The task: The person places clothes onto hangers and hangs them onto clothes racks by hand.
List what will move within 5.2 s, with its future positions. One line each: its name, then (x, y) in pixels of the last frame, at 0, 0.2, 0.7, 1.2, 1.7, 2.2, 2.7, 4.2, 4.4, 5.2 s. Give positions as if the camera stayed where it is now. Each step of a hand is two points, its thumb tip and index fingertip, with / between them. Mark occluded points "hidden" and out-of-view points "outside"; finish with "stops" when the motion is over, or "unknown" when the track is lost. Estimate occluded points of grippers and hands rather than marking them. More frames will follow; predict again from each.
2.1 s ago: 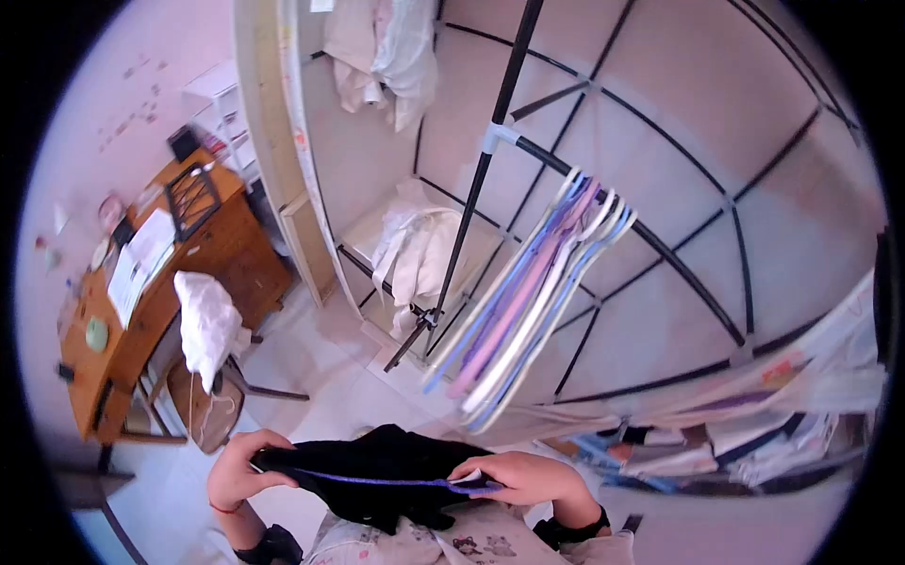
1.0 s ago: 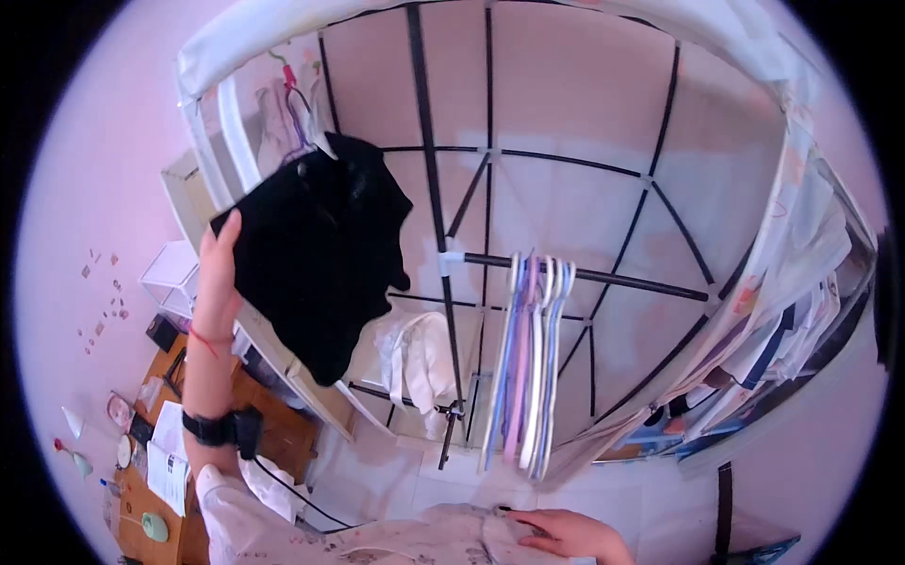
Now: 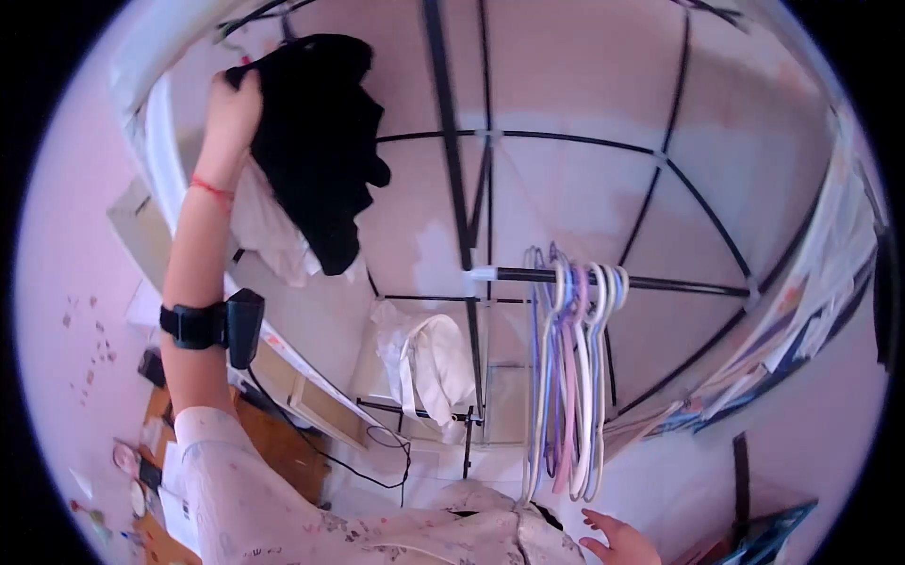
black shorts: (318, 141) (312, 151) (294, 175) (282, 166) (305, 162) (399, 317) (420, 312) (319, 479) (347, 485) outside
purple hanger: (290, 34) (292, 45) (271, 66) (263, 67) (272, 65) (272, 65) (272, 65) (293, 74) (280, 89) outside
left hand: (269, 57)/(254, 56) (262, 69)/(246, 66) (251, 104)/(241, 89) (272, 126)/(233, 96) (291, 192)/(283, 159) (406, 344)/(390, 329) (420, 359)/(422, 351) (306, 529)/(308, 518) (326, 523)/(339, 512) outside
right hand: (585, 547)/(588, 515) (588, 521)/(578, 480) (328, 237)/(330, 202) (362, 271)/(368, 222) (369, 298)/(364, 246) (427, 391)/(422, 363) (461, 453)/(460, 414) (282, 71)/(292, 69) (281, 101)/(287, 107) outside

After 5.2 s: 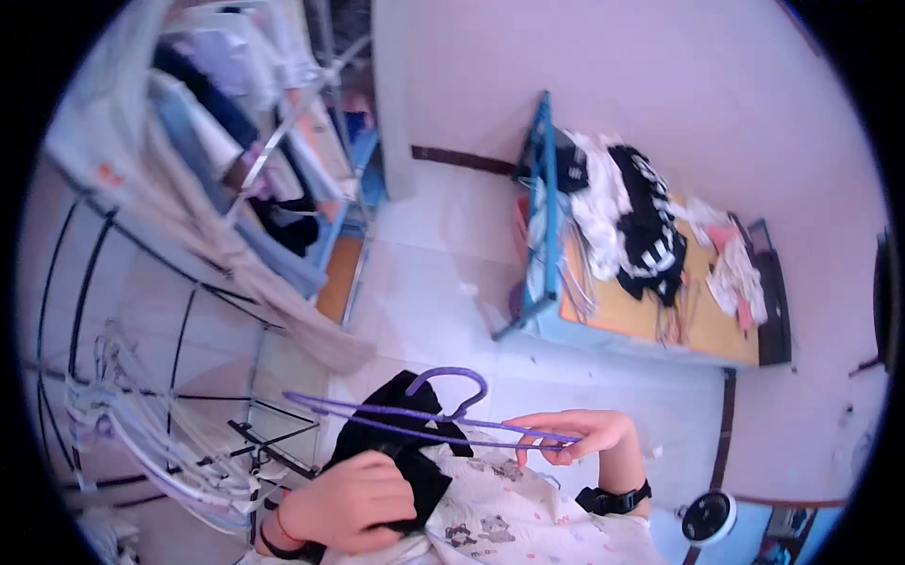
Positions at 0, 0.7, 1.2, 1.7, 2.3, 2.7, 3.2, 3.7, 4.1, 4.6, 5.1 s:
black shorts: (396, 441) (505, 118) (528, 68) (584, 68) (642, 95) (635, 103) (622, 108) (629, 78) (642, 71) (639, 92) (656, 92)
purple hanger: (438, 420) (559, 169) (575, 96) (617, 111) (655, 124) (661, 124) (667, 137) (654, 120) (650, 103) (661, 97) (650, 106)
left hand: (392, 530)/(411, 516) (469, 107)/(480, 103) (503, 41)/(503, 41) (581, 32)/(583, 39) (648, 72)/(651, 80) (642, 93)/(637, 92) (635, 98)/(626, 96) (644, 65)/(653, 67) (662, 55)/(667, 52) (681, 81)/(683, 80) (684, 89)/(687, 91)
right hand: (563, 458)/(507, 421) (614, 217)/(585, 201) (615, 128)/(590, 120) (653, 148)/(636, 136) (620, 119)/(633, 131) (611, 109)/(630, 129) (622, 129)/(638, 147) (627, 126)/(641, 138) (615, 101)/(634, 115) (624, 94)/(643, 111) (617, 106)/(643, 124)

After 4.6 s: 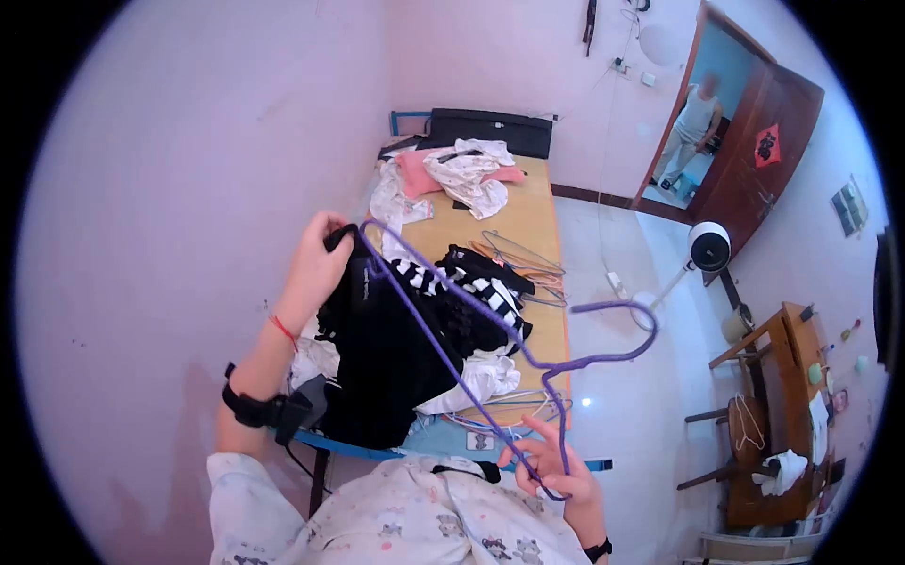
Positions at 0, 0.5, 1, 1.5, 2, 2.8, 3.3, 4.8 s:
black shorts: (379, 353) (378, 307) (375, 297) (389, 293) (422, 300) (416, 308) (347, 352) (353, 333)
purple hanger: (488, 353) (474, 371) (449, 307) (488, 185) (409, 225) (413, 271) (364, 316) (349, 257)
left hand: (350, 223)/(345, 215) (373, 226)/(378, 219) (369, 230)/(374, 217) (366, 194)/(358, 194) (313, 263)/(309, 258) (331, 258)/(328, 264) (287, 308)/(285, 309) (252, 312)/(253, 305)
right hand: (547, 474)/(525, 410) (547, 476)/(541, 409) (515, 406)/(500, 340) (444, 379)/(433, 335) (561, 290)/(561, 274) (516, 287)/(511, 260) (482, 277)/(473, 226) (411, 235)/(433, 235)

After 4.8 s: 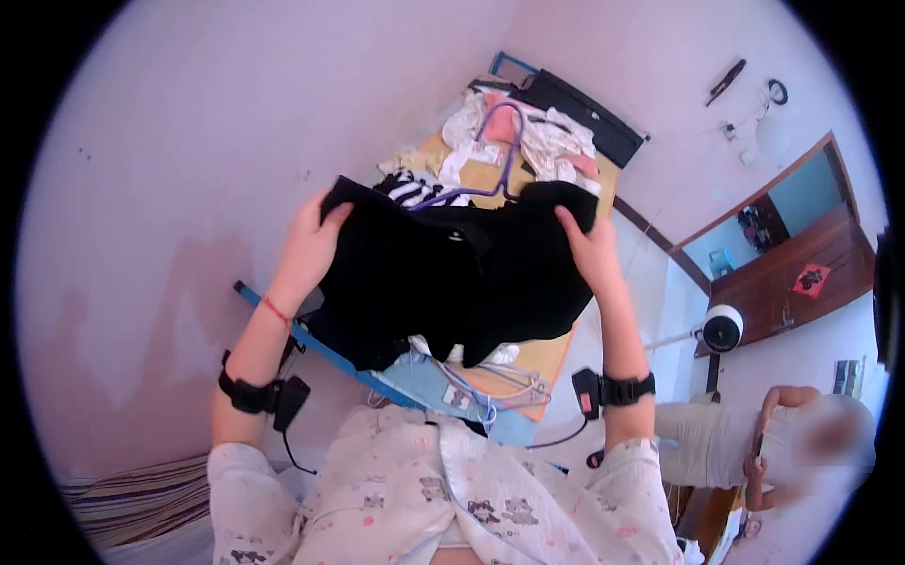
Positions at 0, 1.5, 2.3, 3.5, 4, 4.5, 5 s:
black shorts: (452, 275) (368, 283) (300, 301) (311, 309) (350, 238) (386, 226) (387, 242)
purple hanger: (488, 195) (275, 194) (237, 228) (311, 232) (401, 156) (444, 163) (403, 193)
left hand: (342, 199)/(342, 189) (328, 215)/(332, 204) (268, 224)/(285, 218) (302, 258)/(280, 211) (361, 295)/(360, 292) (389, 275)/(386, 271) (399, 276)/(406, 275)
right hand: (558, 208)/(567, 216) (476, 230)/(487, 230) (347, 280)/(359, 269) (315, 272)/(315, 248) (381, 187)/(397, 181) (413, 188)/(434, 179) (392, 217)/(406, 205)

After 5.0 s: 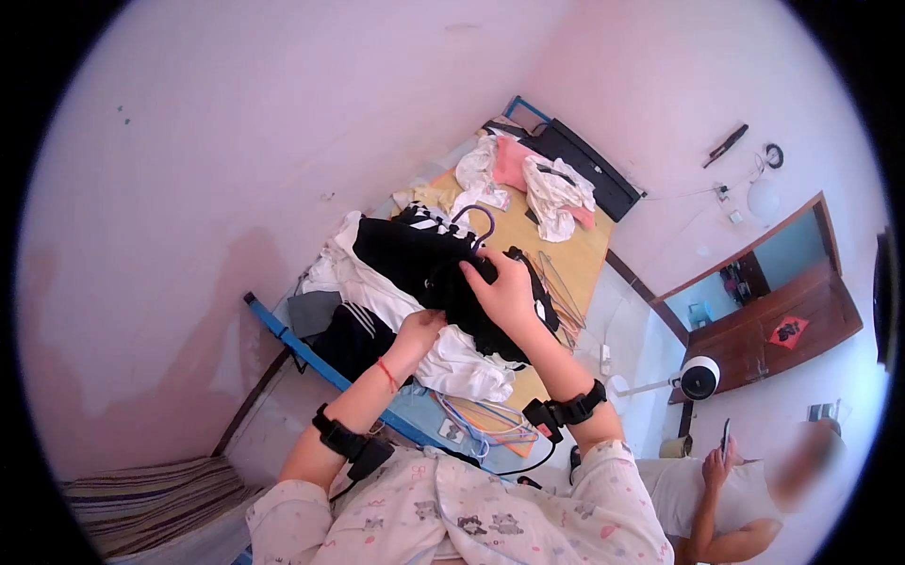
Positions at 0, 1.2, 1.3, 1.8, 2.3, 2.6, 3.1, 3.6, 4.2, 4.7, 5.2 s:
black shorts: (445, 282) (440, 292) (437, 294) (437, 312) (460, 313) (457, 336) (432, 341) (441, 344) (439, 352) (438, 361) (428, 362)
purple hanger: (478, 243) (484, 246) (479, 248) (497, 256) (533, 271) (507, 296) (472, 312) (476, 318) (473, 332) (481, 353) (470, 355)
left hand: (446, 314)/(449, 313) (434, 322)/(440, 317) (440, 318)/(447, 308) (417, 339)/(415, 348) (419, 323)/(426, 320) (422, 354)/(419, 359) (426, 354)/(419, 361) (430, 353)/(429, 364) (446, 372)/(442, 381) (443, 387)/(434, 388) (428, 390)/(418, 392)
right hand: (466, 264)/(477, 254) (466, 278)/(479, 269) (462, 280)/(473, 270) (478, 272)/(491, 269) (517, 279)/(512, 285) (500, 301)/(498, 309) (447, 347)/(446, 334) (464, 353)/(465, 347) (457, 364)/(458, 367) (448, 378)/(449, 378) (447, 374)/(450, 371)

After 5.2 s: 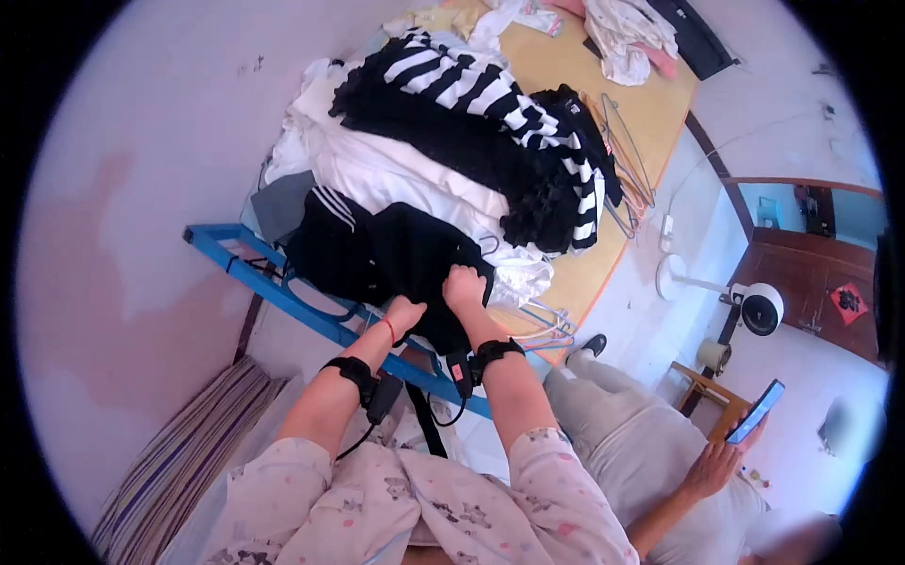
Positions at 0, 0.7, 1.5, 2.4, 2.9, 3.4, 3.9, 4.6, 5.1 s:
left hand: (424, 304)/(414, 301) (435, 300)/(425, 297) (433, 303)/(419, 299) (421, 304)/(408, 303) (427, 307)/(423, 303) (431, 306)/(425, 305) (431, 305)/(427, 302) (438, 310)/(431, 310) (439, 310)/(426, 312)
right hand: (450, 278)/(456, 272) (451, 278)/(455, 279) (458, 257)/(483, 238) (475, 272)/(480, 275) (449, 291)/(453, 285) (456, 294)/(459, 286) (450, 298)/(463, 294) (454, 302)/(458, 299) (453, 304)/(456, 302)

